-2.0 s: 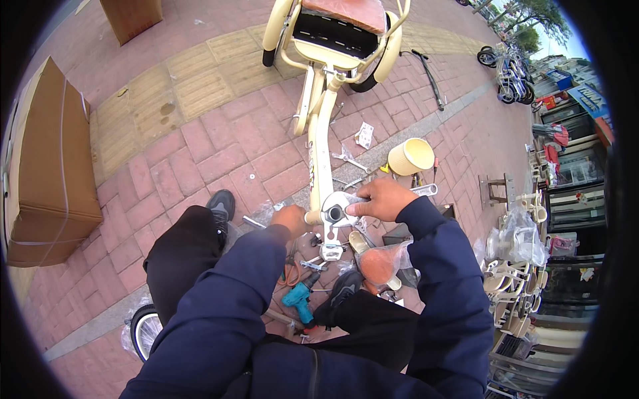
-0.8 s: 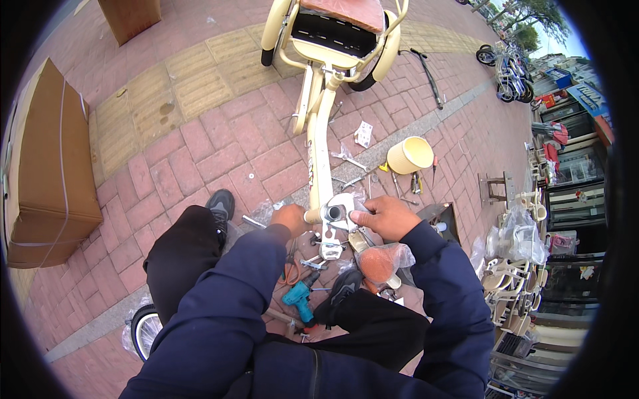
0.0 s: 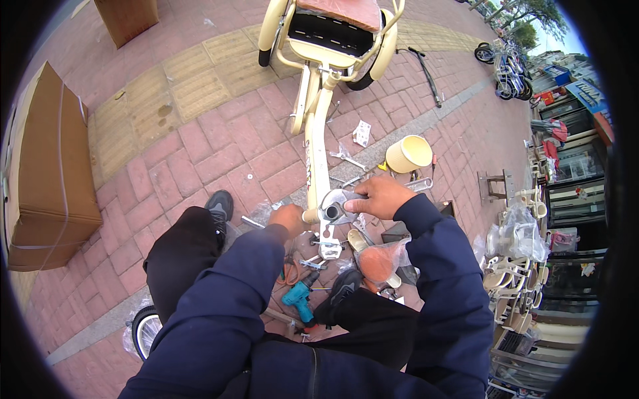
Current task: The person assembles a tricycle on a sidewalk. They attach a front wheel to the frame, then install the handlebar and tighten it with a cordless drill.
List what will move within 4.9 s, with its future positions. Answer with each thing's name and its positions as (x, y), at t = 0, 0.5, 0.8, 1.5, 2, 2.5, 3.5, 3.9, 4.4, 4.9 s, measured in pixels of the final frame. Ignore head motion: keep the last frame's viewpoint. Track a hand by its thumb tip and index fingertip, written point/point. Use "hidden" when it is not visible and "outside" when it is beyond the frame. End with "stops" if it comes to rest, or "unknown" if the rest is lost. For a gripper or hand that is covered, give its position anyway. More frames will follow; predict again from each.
large silver adjustable wrench: (351, 202) (351, 207) (350, 203) (347, 198) (348, 226) (344, 193) (346, 213) (345, 210) (350, 213) (351, 215)
right hand: (348, 206)/(364, 205) (351, 212)/(369, 217) (348, 206)/(364, 208) (343, 204)/(361, 195) (348, 224)/(362, 238) (343, 204)/(361, 191) (343, 215)/(356, 216) (342, 217)/(358, 214) (363, 210)/(363, 210) (361, 217)/(362, 217)

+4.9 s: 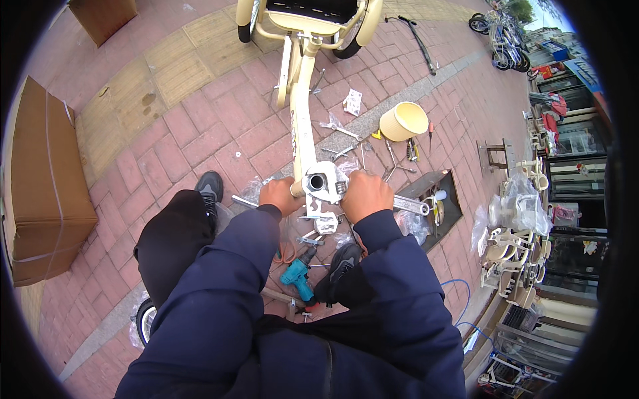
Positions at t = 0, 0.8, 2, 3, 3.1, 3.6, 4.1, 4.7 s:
large silver adjustable wrench: (342, 186) (376, 191) (344, 189) (344, 199) (345, 193) (361, 199) (443, 266) (456, 349)
left hand: (305, 196)/(293, 188) (306, 193)/(306, 199) (302, 197)/(294, 190) (309, 200)/(297, 188) (310, 200)/(298, 188) (283, 197)/(273, 185) (290, 191)/(291, 178) (279, 132)/(271, 115)
right hand: (353, 187)/(355, 188) (356, 207)/(362, 209) (354, 194)/(356, 191) (357, 204)/(361, 205) (356, 200)/(359, 200) (355, 213)/(361, 213) (419, 266)/(421, 262) (419, 354)/(426, 355)

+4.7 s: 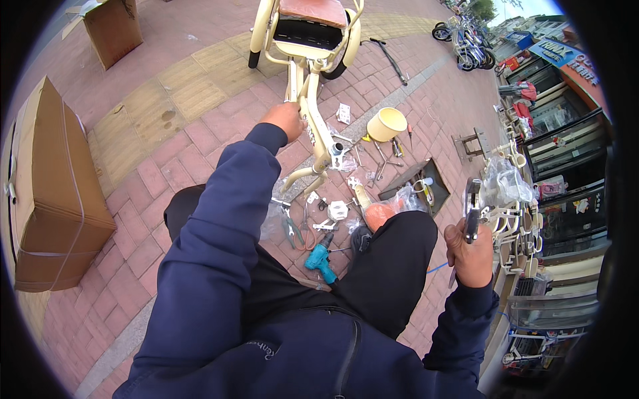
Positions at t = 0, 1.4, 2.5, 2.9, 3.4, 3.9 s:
large silver adjustable wrench: (470, 219) (375, 227) (349, 156) (345, 158) (345, 157) (353, 144)
cream tricycle frame with fork: (310, 95) (343, 87) (324, 79) (324, 81) (323, 82) (319, 77)
left hand: (304, 126)/(295, 116) (315, 144)/(305, 123) (341, 173)/(323, 178) (343, 173)/(325, 178) (340, 172)/(324, 176) (334, 174)/(330, 176)
right hand: (447, 224)/(453, 243) (378, 198)/(366, 216) (351, 154)/(360, 173) (348, 156)/(355, 177) (348, 158)/(353, 178) (351, 141)/(364, 150)

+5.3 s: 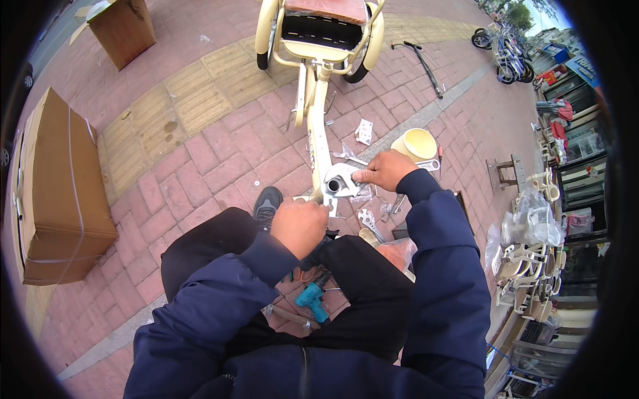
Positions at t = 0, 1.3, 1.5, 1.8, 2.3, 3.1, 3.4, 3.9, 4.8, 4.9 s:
large silver adjustable wrench: (357, 179) (359, 188) (361, 181) (350, 173) (352, 191) (354, 174) (349, 172) stops
left hand: (319, 219)/(314, 221) (319, 218)/(315, 219) (321, 221)/(317, 222) (322, 219)/(321, 218) (320, 219)/(316, 221) (333, 225)/(317, 224) (336, 222)/(318, 204) (341, 198)/(323, 164) (338, 200)/(322, 171) (336, 200)/(323, 170)
right hand: (354, 177)/(375, 181) (358, 185)/(376, 202) (359, 179)/(382, 184) (347, 174)/(374, 167) (353, 189)/(370, 207) (352, 177)/(377, 175) (347, 177)/(368, 165) stops

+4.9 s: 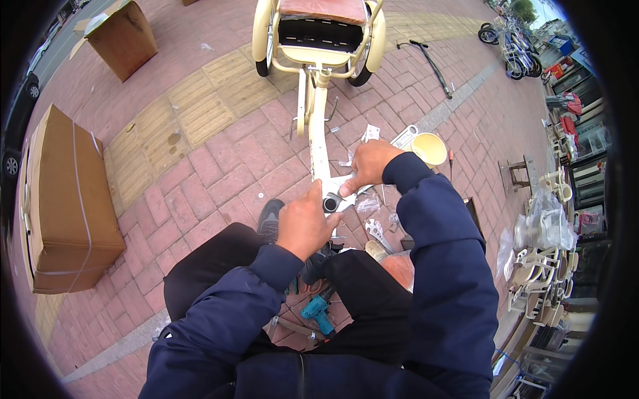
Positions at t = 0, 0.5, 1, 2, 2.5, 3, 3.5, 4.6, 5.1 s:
large silver adjustable wrench: (349, 186) (352, 186) (353, 186) (360, 205) (362, 203) (369, 192) (440, 280) (313, 286) (313, 286)
left hand: (336, 217)/(322, 186) (337, 215)/(318, 183) (339, 241)/(319, 240) (339, 237)/(318, 238) (339, 232)/(323, 231) (332, 234)/(321, 230) (316, 210)/(306, 208) (316, 216)/(309, 200) (319, 212)/(315, 208)
right hand: (344, 197)/(371, 176) (345, 195)/(372, 179) (343, 193)/(373, 184) (350, 202)/(375, 217) (356, 195)/(379, 216) (364, 192)/(393, 197) (439, 275)/(451, 282) (350, 217)/(336, 224) (324, 209)/(319, 220)

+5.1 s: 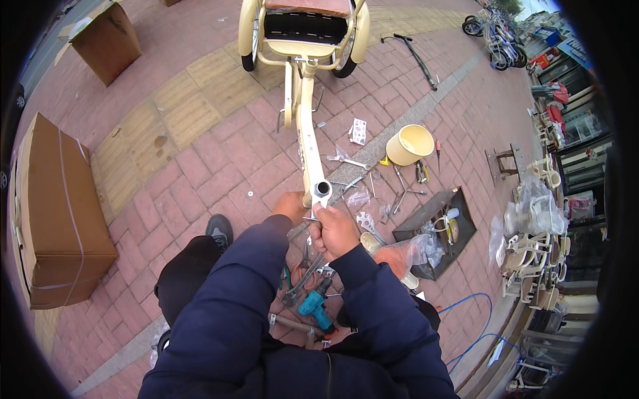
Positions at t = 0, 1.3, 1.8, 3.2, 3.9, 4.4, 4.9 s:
cream tricycle frame with fork: (306, 105) (312, 85) (313, 99) (312, 132) stops
spoked front wheel with black tire: (163, 345) (163, 345) (163, 345) (163, 345) (191, 361) (179, 366) outside
left hand: (310, 208)/(305, 203) (343, 230)/(335, 215) (336, 230)/(331, 216) (157, 298)/(146, 296) (230, 335)/(223, 339) (212, 336)/(212, 336) (105, 359)/(114, 361)
right hand: (316, 205)/(312, 215) (333, 249)/(341, 230) (381, 235)/(388, 219) (451, 264)/(446, 263) (385, 266)/(384, 270) (371, 276)/(373, 279) (365, 285)/(363, 279)

